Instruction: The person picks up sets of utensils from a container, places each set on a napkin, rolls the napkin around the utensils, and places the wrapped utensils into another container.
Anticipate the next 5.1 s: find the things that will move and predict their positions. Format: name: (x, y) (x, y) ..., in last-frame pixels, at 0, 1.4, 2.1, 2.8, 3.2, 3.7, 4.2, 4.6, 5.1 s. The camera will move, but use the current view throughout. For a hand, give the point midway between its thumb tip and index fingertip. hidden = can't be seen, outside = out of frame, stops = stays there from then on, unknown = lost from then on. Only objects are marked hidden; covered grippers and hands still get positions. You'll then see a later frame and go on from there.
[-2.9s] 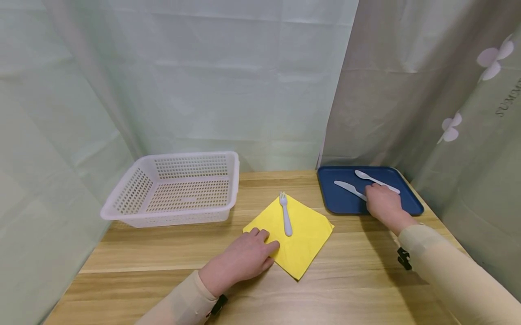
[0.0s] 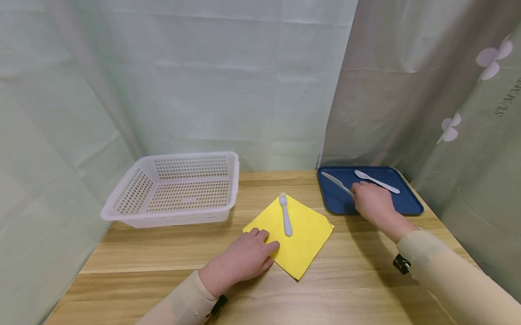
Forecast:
pale plastic knife: (343, 187) (333, 189) (326, 188) (322, 189) (320, 190) (316, 192) (313, 194) (309, 197) (304, 201)
right hand: (345, 198) (335, 200) (330, 201) (325, 203) (321, 204) (316, 206) (312, 208) (307, 211) (301, 213)

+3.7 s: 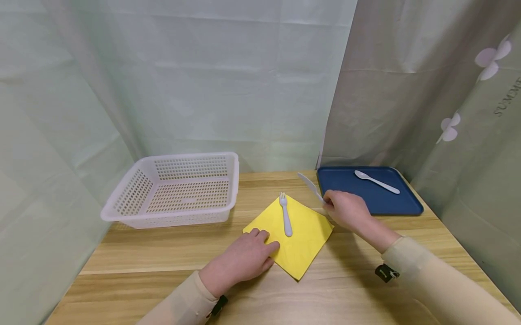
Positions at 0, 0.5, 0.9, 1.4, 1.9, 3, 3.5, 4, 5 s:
pale plastic knife: (316, 192) (313, 194) (309, 197) (304, 201) (300, 204) (296, 210) stops
right hand: (316, 206) (312, 208) (306, 211) (301, 213) (298, 216) (291, 216) (287, 219) (286, 219) (287, 224)

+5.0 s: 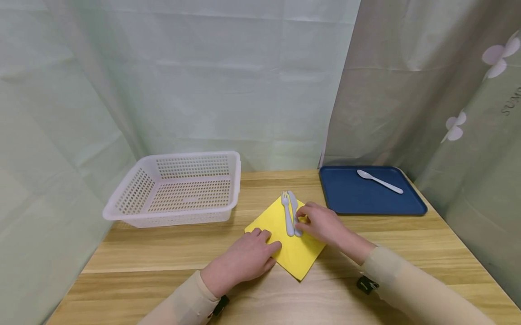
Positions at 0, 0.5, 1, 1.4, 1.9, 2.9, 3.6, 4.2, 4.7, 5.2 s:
right hand: (289, 224) (285, 231) (283, 233) (281, 233) (281, 234) (281, 233) (285, 223) (292, 216) (300, 210) (308, 204)

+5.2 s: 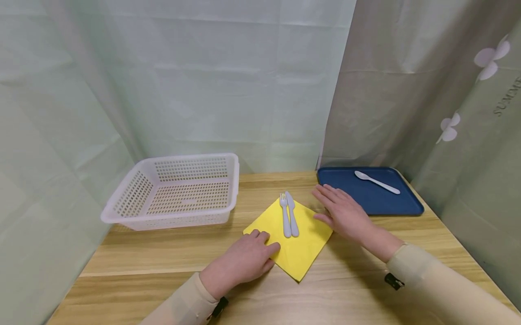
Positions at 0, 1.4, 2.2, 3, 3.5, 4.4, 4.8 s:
right hand: (306, 205) (334, 191) (346, 186) (359, 185) (365, 185) unknown

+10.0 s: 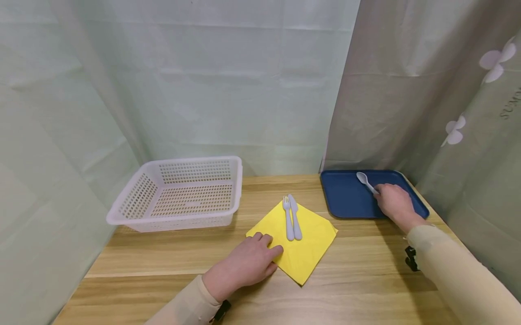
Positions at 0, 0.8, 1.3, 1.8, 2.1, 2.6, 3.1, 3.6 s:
pale plastic spoon: (373, 189) (363, 186) (355, 185) (347, 185) (343, 185) (338, 185) (331, 187) (323, 188)
right hand: (368, 193) (358, 191) (349, 190) (341, 190) (337, 190) (331, 190) (323, 189) (315, 189)

